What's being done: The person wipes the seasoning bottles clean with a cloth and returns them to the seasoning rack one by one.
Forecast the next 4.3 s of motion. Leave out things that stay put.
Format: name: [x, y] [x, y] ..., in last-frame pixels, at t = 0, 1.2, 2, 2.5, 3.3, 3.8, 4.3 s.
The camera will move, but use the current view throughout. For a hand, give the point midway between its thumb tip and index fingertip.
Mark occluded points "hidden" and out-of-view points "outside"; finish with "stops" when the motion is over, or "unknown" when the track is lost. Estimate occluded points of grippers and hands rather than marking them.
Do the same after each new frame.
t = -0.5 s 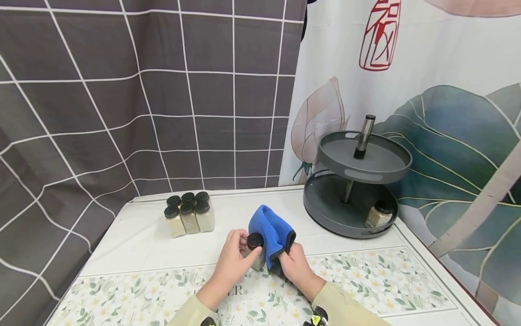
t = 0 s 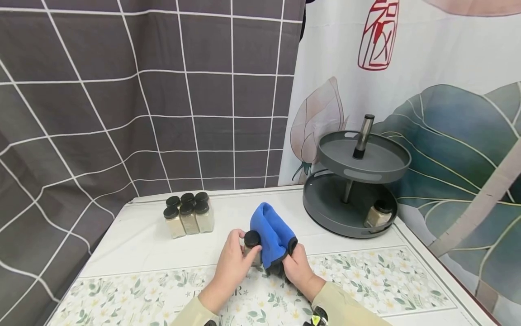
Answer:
right hand: [277, 239] [278, 246] [269, 247] [272, 245] [279, 237] [277, 241] unknown

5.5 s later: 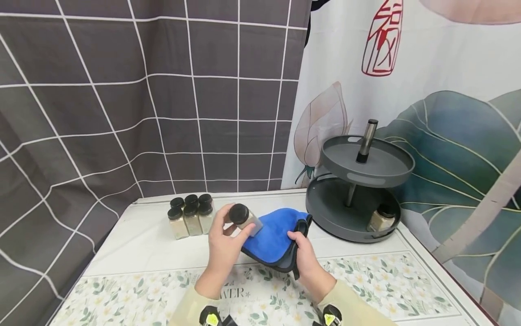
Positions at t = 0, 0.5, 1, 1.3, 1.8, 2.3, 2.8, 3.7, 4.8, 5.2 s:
blue cloth with black trim: [275, 237] [275, 234] [275, 231] [272, 227] [293, 236] [281, 252] [272, 264] stops
black-capped jar of gray-brown seasoning: [246, 220] [263, 265] [266, 271] [269, 252] [267, 243] [266, 246] [261, 254] [321, 205] [345, 215] [356, 219]
left hand: [250, 216] [274, 242] [280, 248] [278, 251] [275, 236] [269, 229] [264, 234] [258, 228] [257, 233] [256, 233]

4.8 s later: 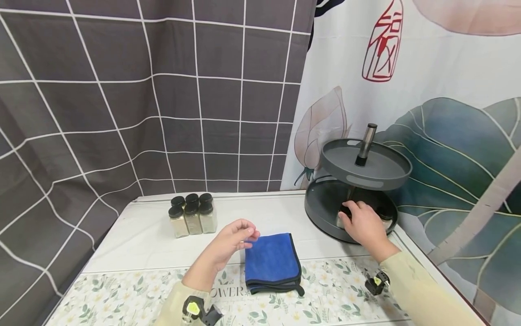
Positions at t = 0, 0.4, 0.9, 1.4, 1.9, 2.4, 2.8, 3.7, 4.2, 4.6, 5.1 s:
blue cloth with black trim: [272, 262] [272, 262] [272, 262] [272, 262] [265, 257] [265, 255] [280, 231] [279, 232] [275, 233] stops
black-capped jar of gray-brown seasoning: [344, 216] [355, 220] [373, 221] [376, 220] stops
black-capped jar of cream seasoning: [178, 222] [178, 222] [178, 222] [178, 222] [178, 222] [178, 222] [169, 225] [259, 252] stops
left hand: [258, 233] [257, 232] [256, 233] [250, 228] [180, 207] [179, 217] [170, 219] [265, 251] stops
right hand: [348, 210] [359, 214] [377, 214] [357, 216] [269, 274] [272, 263] [290, 237] [285, 239] [278, 243] [281, 239] [270, 252]

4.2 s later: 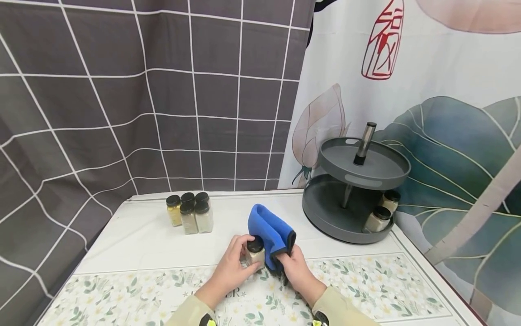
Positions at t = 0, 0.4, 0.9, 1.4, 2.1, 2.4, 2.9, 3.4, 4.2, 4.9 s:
right hand: [275, 243] [278, 239] [267, 253] [276, 244] unknown

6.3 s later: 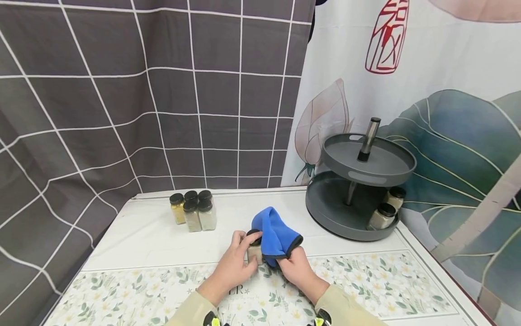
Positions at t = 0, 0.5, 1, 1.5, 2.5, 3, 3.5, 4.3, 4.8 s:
blue cloth with black trim: [277, 235] [279, 233] [278, 231] [278, 230] [285, 213] [265, 252] [288, 214] [268, 270] [268, 270]
black-capped jar of cream seasoning: [255, 248] [255, 246] [253, 243] [257, 243] [240, 232] [242, 271] [251, 243] [251, 241] [252, 261]
left hand: [263, 246] [262, 246] [261, 245] [262, 244] [246, 227] [262, 253] [253, 232] [253, 231] [264, 246]

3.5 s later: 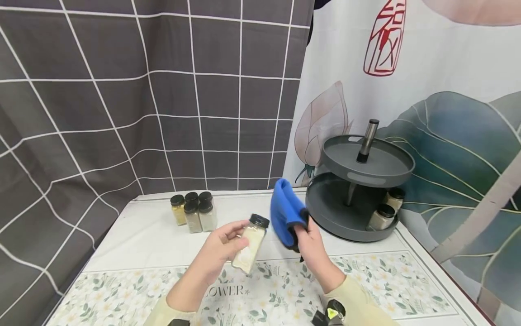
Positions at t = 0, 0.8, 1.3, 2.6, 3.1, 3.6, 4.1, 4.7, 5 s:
blue cloth with black trim: [287, 214] [267, 269] stops
black-capped jar of cream seasoning: [251, 244] [251, 242] [251, 260] [345, 210] [348, 215] [356, 218] [367, 221] [376, 219] [381, 218]
left hand: [253, 233] [252, 232] [264, 246] [248, 232] [248, 234] [249, 236] [246, 235] [224, 223] [195, 201]
right hand: [294, 216] [263, 248] [261, 232] [351, 199] [355, 203] [359, 207] [375, 209] [380, 207] [319, 234]

